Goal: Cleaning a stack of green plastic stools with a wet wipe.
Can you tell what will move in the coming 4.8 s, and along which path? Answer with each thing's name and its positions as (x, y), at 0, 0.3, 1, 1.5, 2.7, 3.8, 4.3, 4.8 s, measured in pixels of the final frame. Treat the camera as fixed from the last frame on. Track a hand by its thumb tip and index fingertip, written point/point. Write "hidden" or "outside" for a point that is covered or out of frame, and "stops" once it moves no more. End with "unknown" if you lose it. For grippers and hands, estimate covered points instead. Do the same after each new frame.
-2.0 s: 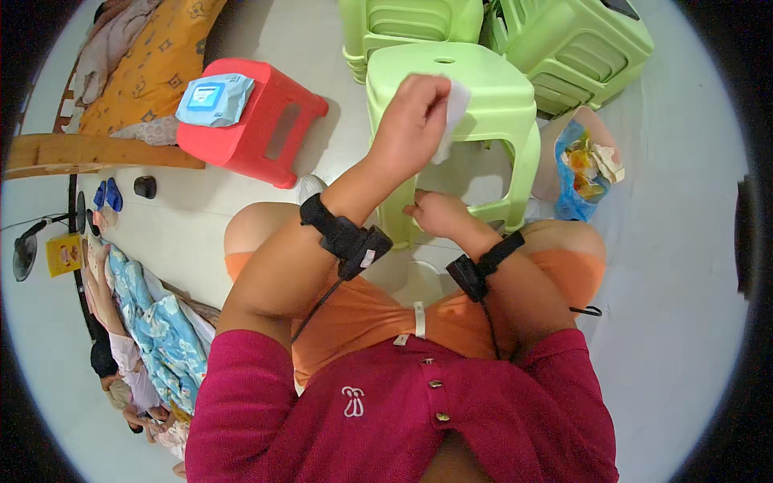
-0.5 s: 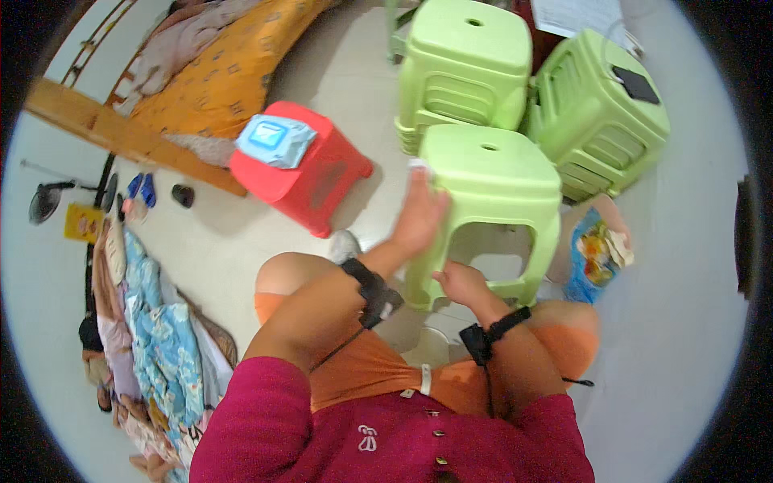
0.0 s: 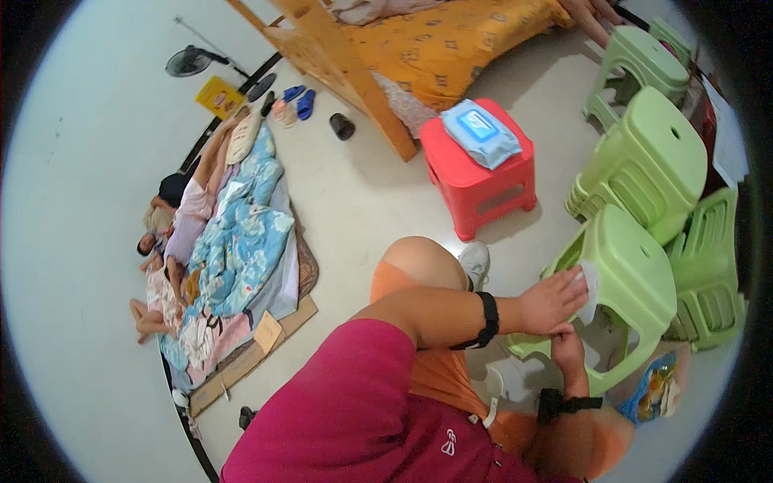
green plastic stool: (614, 296) (611, 291) (611, 299) (613, 294) (614, 299) (604, 285) stops
white wet wipe: (588, 292) (585, 299) (594, 292) (525, 347) (573, 263) (561, 310) (553, 290) (563, 338)
left hand: (568, 328)/(584, 286) (561, 322)/(574, 302) (573, 299)/(581, 293) (514, 342)/(517, 338) (564, 286)/(570, 262) (545, 322)/(552, 318) (542, 305)/(549, 297) (546, 352)/(558, 347)
right hand: (553, 330)/(554, 329) (555, 325)/(557, 327) (538, 344)/(554, 330) (546, 346)/(555, 337) (545, 344)/(556, 330) (622, 327)/(643, 332) (618, 326)/(640, 328) (613, 325)/(637, 326)

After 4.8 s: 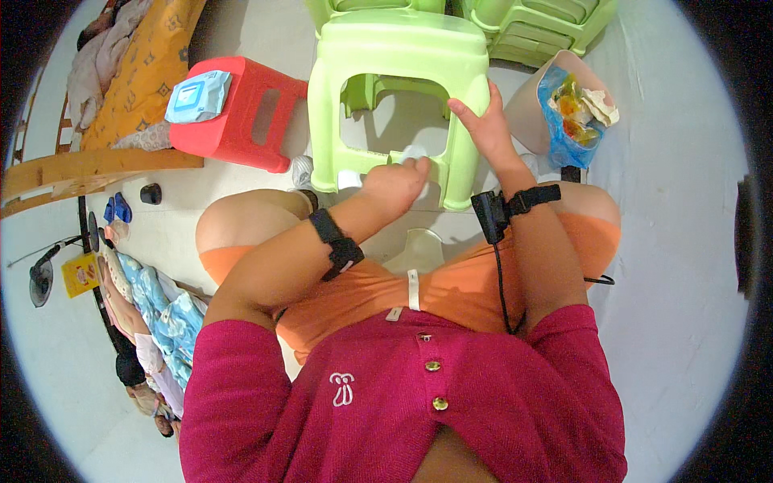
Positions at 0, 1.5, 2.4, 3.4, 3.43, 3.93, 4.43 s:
green plastic stool: (399, 80) (402, 86) (411, 86) (392, 78) (393, 78) (375, 83) (387, 79)
white wet wipe: (414, 156) (327, 22) (417, 52) (347, 84) (343, 93) (346, 176) (359, 151)
left hand: (411, 181)/(420, 166) (376, 52)/(344, 20) (444, 110)/(433, 51) (367, 128)/(351, 85) (364, 133)/(348, 92) (344, 180)/(342, 162) (373, 188)/(364, 147)
right hand: (446, 99)/(482, 77) (437, 121)/(470, 90) (408, 137)/(466, 92) (394, 109)/(383, 101) (394, 107)/(382, 100) (378, 103)/(369, 102) (390, 103)/(381, 97)

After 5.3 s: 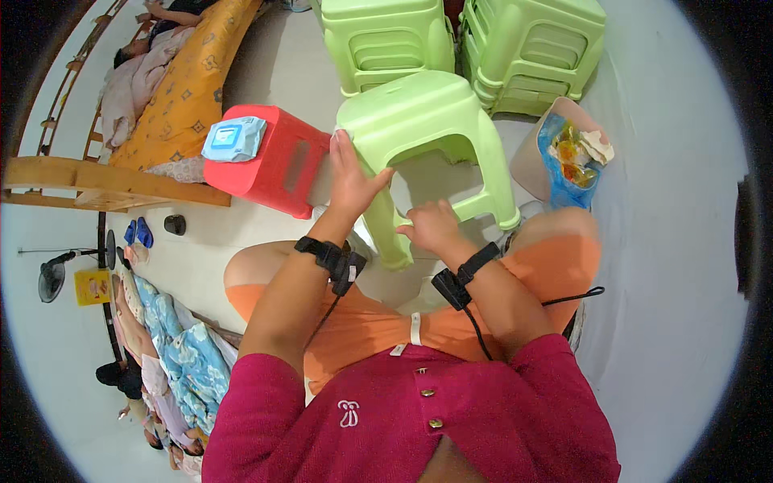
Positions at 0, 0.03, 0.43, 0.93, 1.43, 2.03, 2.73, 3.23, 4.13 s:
green plastic stool: (423, 142) (424, 143) (438, 136) (437, 135) (440, 136) (439, 136) (430, 137) (425, 146) (412, 144)
white wet wipe: (335, 138) (339, 134) (377, 181) (359, 136) hidden hidden (384, 193) (453, 203) (471, 124)
left hand: (388, 167)/(337, 124) (389, 167)/(340, 125) (393, 214)/(394, 189) (383, 157)/(387, 151) (388, 213)/(394, 208) (388, 215)/(389, 211) (388, 204)/(389, 199) (462, 225)/(468, 216) (473, 159)/(474, 126)
right hand: (398, 227)/(411, 218) (399, 227)/(413, 217) (406, 215)/(419, 206) (411, 216)/(415, 200) (419, 217)/(416, 200) (417, 214)/(419, 203) (476, 146)/(518, 119) (462, 163)/(494, 137) (454, 172)/(488, 141)

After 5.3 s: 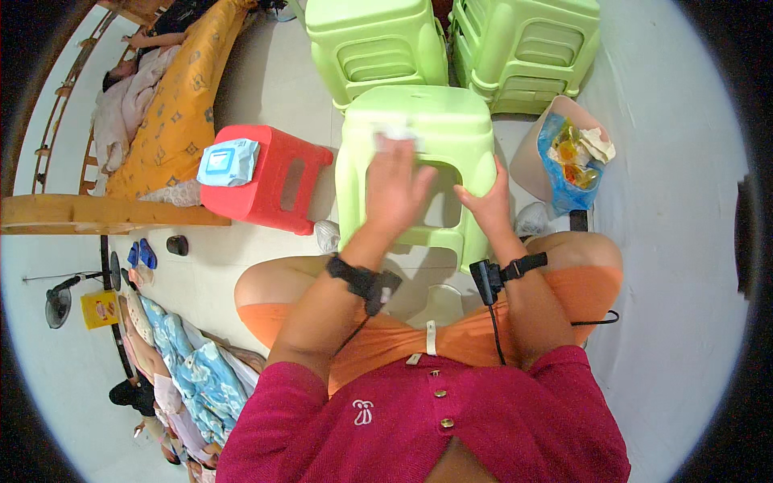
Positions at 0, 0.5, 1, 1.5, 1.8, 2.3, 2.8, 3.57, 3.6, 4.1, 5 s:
white wet wipe: (397, 138) (330, 136) (333, 114) (350, 210) (346, 236) (335, 136) (449, 143) (414, 128) (393, 128) (440, 151) (402, 151)
left hand: (431, 168)/(407, 140) (368, 153)/(349, 134) (366, 128)/(347, 106) (374, 233)/(358, 208) (355, 235)/(352, 238) (358, 127)/(351, 125) (464, 180)/(452, 137) (438, 176)/(427, 137) (421, 171)/(406, 133) (449, 189)/(451, 159) (407, 175)/(414, 163)
right hand: (456, 186)/(495, 153) (457, 178)/(494, 150) (455, 180)/(496, 152) (453, 179)/(494, 151) (452, 180)/(490, 150) (459, 187)/(497, 157) (458, 182)/(491, 155) (450, 186)/(491, 154) (450, 186)/(492, 154) (455, 186)/(489, 150) (434, 203)/(468, 157)

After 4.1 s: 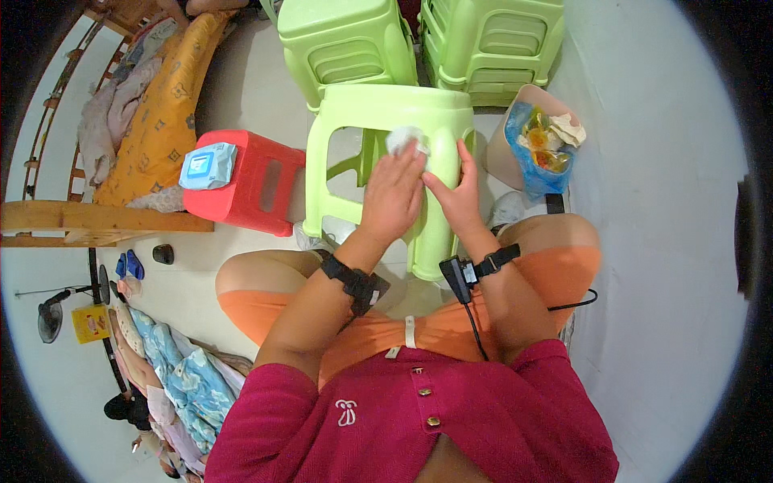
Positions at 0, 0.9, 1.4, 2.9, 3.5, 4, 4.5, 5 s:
green plastic stool: (391, 151) (386, 157) (386, 150) (394, 150) (385, 157) (397, 151) (372, 157) (373, 152)
white wet wipe: (406, 141) (367, 143) (341, 129) (386, 197) (361, 212) (364, 209) (348, 214) (367, 222)
left hand: (416, 177)/(417, 148) (374, 166)/(380, 154) (357, 146)/(359, 137) (398, 224)/(395, 198) (365, 224)/(357, 210) (372, 218)/(366, 212) (359, 219)/(350, 213) (372, 233)/(368, 223)
right hand: (424, 175)/(456, 140) (403, 193)/(433, 145) (404, 189)/(436, 143) (411, 175)/(446, 136) (408, 178)/(439, 137) (401, 177)/(442, 136) (376, 202)/(378, 178) (371, 199)/(374, 184)

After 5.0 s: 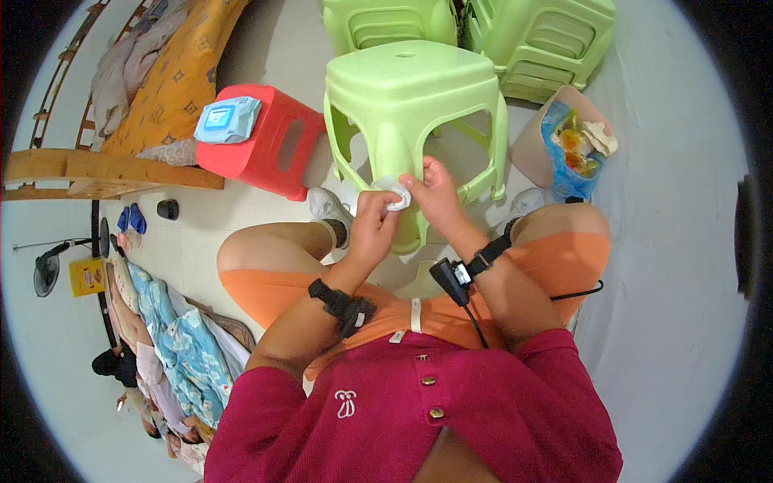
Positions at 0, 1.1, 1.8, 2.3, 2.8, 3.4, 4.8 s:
green plastic stool: (411, 123) (435, 120) (437, 123) (438, 120) (437, 119) (421, 132) (415, 124)
white wet wipe: (394, 194) (383, 126) (419, 202) (386, 234) (426, 115) (372, 133) (405, 146)
left hand: (398, 207)/(395, 196) (386, 144)/(380, 140) (402, 206)/(404, 199) (383, 213)/(381, 212) (409, 109)/(406, 97) (357, 117)/(346, 110) (403, 126)/(399, 115)
right hand: (402, 171)/(406, 156) (417, 199)/(417, 190) (426, 212)/(423, 193) (422, 212)/(421, 192) (410, 209)/(406, 191) (461, 157)/(499, 121) (451, 158)/(488, 122)

